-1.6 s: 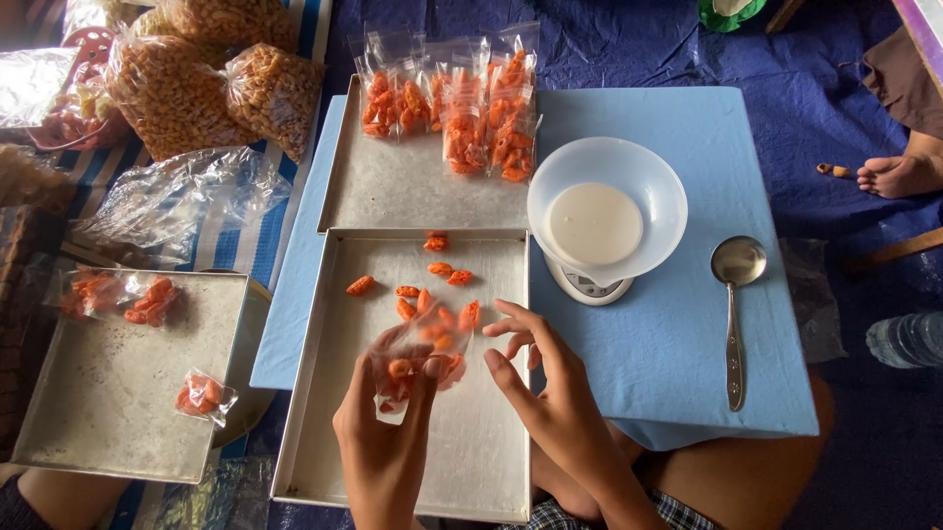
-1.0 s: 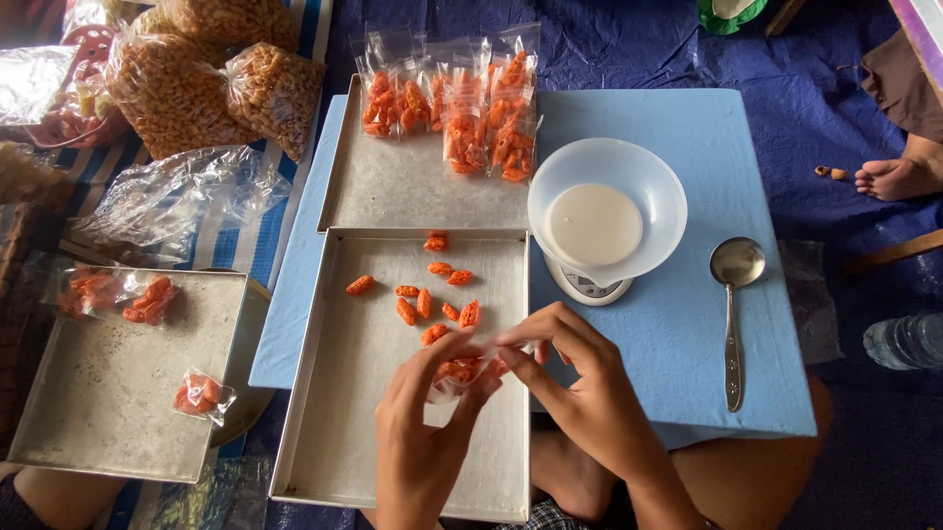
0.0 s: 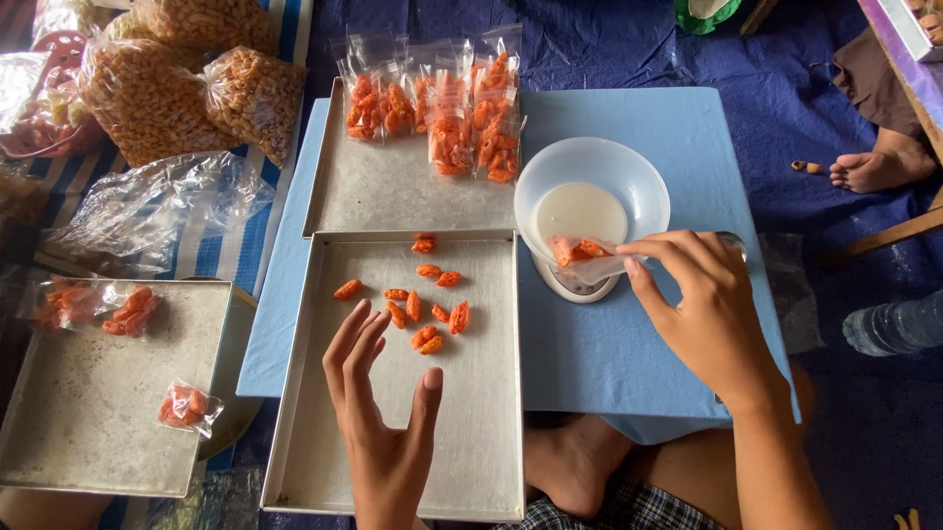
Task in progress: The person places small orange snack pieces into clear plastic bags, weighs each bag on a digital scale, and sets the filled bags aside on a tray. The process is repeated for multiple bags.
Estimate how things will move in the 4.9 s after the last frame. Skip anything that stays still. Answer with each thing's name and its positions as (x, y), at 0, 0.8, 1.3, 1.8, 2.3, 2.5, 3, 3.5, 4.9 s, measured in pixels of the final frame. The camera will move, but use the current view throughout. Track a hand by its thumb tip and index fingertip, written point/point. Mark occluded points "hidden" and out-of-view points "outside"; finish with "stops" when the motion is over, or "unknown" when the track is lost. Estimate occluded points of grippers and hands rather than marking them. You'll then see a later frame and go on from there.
small clear bag of orange snacks: (584, 255) (586, 253) (586, 253) (589, 253) (643, 284) (578, 389) (511, 388) (471, 383) (475, 398)
orange snack piece: hidden hidden hidden hidden hidden hidden hidden (486, 346) (471, 294)
left hand: (436, 368)/(390, 320) (428, 367)/(389, 321) (432, 362)/(393, 317) (434, 376)/(392, 327) (502, 432)/(439, 336) (538, 441)/(479, 335) (506, 393)/(499, 386) (470, 372)/(461, 373) (452, 365)/(463, 388)
right hand: (630, 265)/(620, 252) (647, 286)/(659, 243) (644, 283)/(654, 242) (631, 276)/(630, 253) (682, 251)/(672, 250) (604, 340)/(586, 350) (566, 311)/(538, 281) (498, 370)/(489, 355) (482, 323)/(474, 335)

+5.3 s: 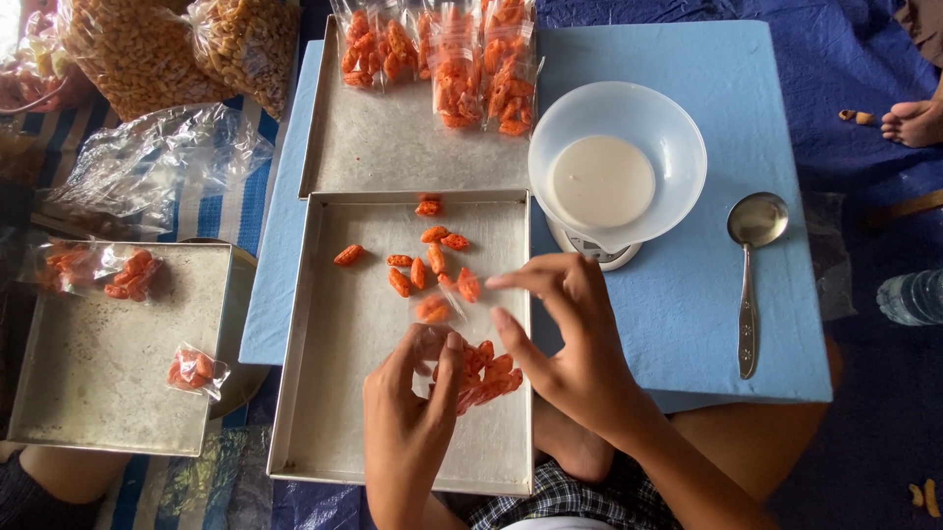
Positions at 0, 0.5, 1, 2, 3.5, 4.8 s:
small clear bag of orange snacks: (477, 371) (476, 369) (464, 349) (629, 121) (604, 167) (584, 383)
left hand: (454, 338)/(460, 354) (455, 340)/(461, 362) (432, 328)/(446, 341) (465, 350)/(444, 299) (428, 347)/(357, 276) (576, 413)/(539, 324)
right hand: (494, 316)/(493, 285) (500, 313)/(497, 309) (622, 466)/(612, 464) (670, 133)/(655, 124) (596, 213)/(615, 193) (592, 296)/(568, 318)

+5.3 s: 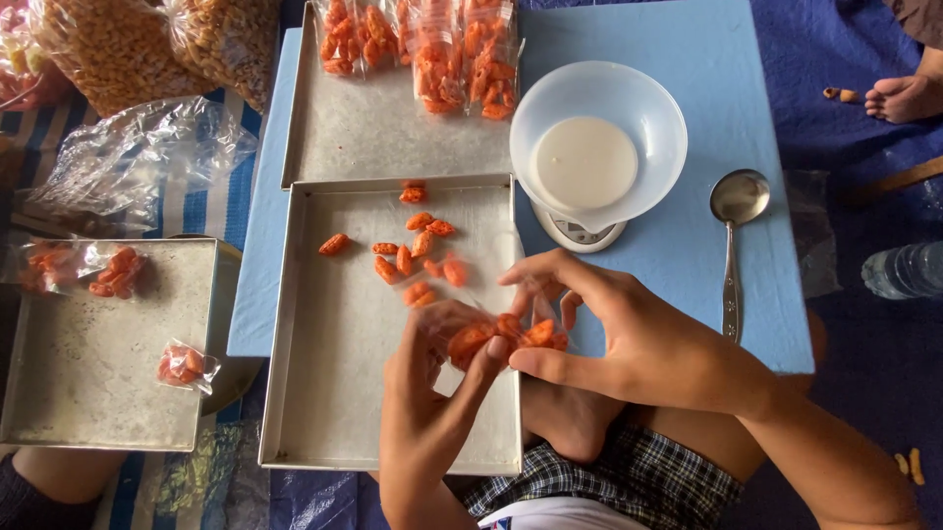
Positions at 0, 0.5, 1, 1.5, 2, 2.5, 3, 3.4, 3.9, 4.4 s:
small clear bag of orange snacks: (501, 337) (499, 325) (506, 331) (492, 329) (484, 335) (479, 328) (487, 346) (478, 382) (459, 393) (447, 380)
orange snack piece: hidden hidden hidden hidden hidden (498, 302) (481, 296) (458, 281) (443, 289) (505, 199)
left hand: (505, 341)/(488, 334) (512, 340)/(484, 323) (520, 348)/(486, 307) (505, 339)/(465, 297) (491, 344)/(457, 301) (490, 348)/(458, 307) (468, 324)/(471, 350) (446, 331)/(454, 385) (415, 335)/(434, 392) (400, 332)/(432, 374)
right hand: (517, 359)/(502, 286) (517, 336)/(495, 300) (508, 318)/(496, 294) (505, 338)/(493, 294) (498, 343)/(486, 297) (496, 337)/(486, 308) (483, 317)/(475, 305) (451, 310)/(512, 326) (444, 315)/(443, 281) (450, 319)/(445, 305)

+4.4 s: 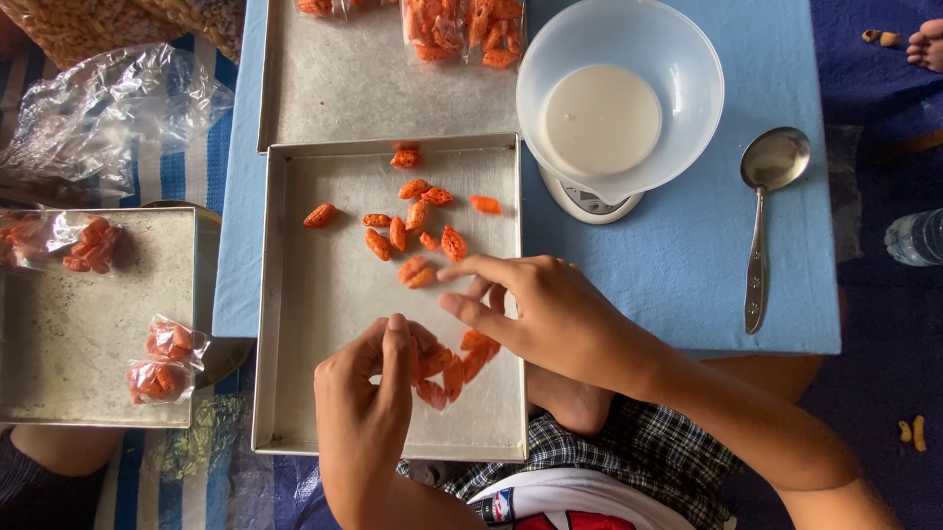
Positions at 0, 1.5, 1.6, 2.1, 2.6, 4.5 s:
small clear bag of orange snacks: (446, 365) (669, 98) (662, 99) (662, 99) (662, 99) (289, 36)
left hand: (393, 319)/(430, 362) (380, 325)/(348, 273) (376, 325)/(344, 273) (363, 331)/(329, 286) (360, 329)/(326, 284) (297, 28)/(280, 21)
right hand: (448, 304)/(443, 286) (734, 71)/(794, 58) (752, 67)/(817, 52) (770, 82)/(821, 65) (751, 90)/(750, 83) (756, 257)/(749, 239)

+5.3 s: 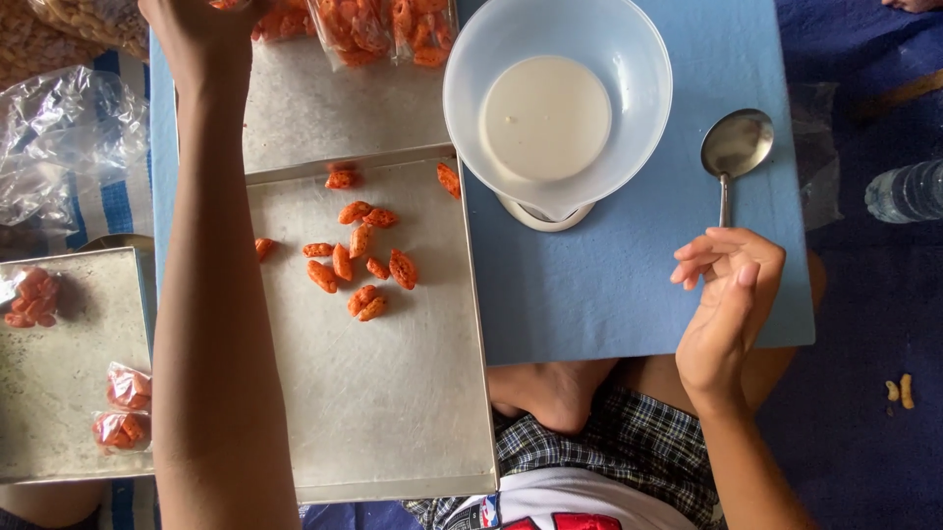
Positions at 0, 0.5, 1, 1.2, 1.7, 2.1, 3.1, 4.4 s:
small clear bag of orange snacks: (130, 387) (130, 387) (130, 387) (134, 390) (125, 389) (83, 400) (526, 387) (588, 114)
right hand: (750, 268)/(713, 241) (730, 250)/(707, 230) (721, 243)/(701, 225) (717, 243)/(699, 225) (716, 242)/(700, 224) (719, 242)/(703, 222) (505, 413)/(513, 354) (649, 69)/(733, 26)

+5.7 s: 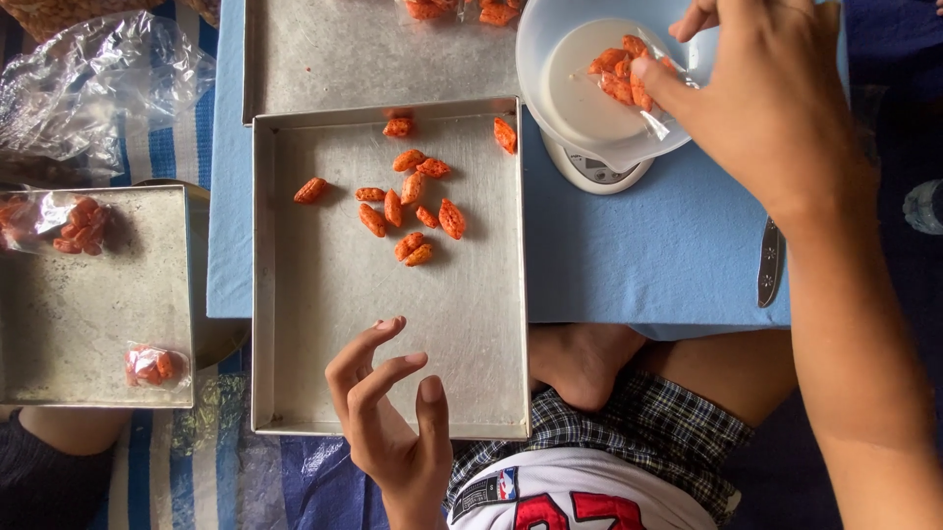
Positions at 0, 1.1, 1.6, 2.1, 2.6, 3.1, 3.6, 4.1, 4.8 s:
small clear bag of orange snacks: (631, 77) (627, 72) (508, 381) (447, 345) (395, 351) (384, 323) (397, 368) (535, 322) (699, 68)
orange snack piece: hidden hidden hidden (444, 307) (418, 307) (392, 303) (458, 298) stops
left hand: (427, 375)/(419, 362) (434, 383)/(418, 366) (523, 383)/(499, 329) (433, 338)/(438, 344) (398, 322)/(396, 329) (385, 329)/(375, 308) (413, 369)/(391, 337) (503, 438)/(423, 323) (411, 370)/(393, 345)
right hand: (639, 68)/(690, 34) (632, 118)/(666, 59) (578, 369)/(478, 388) (522, 358)/(485, 272) (528, 343)/(501, 283) (523, 353)/(495, 296) (516, 364)/(485, 292) (551, 318)/(540, 303) (778, 47)/(799, 71)

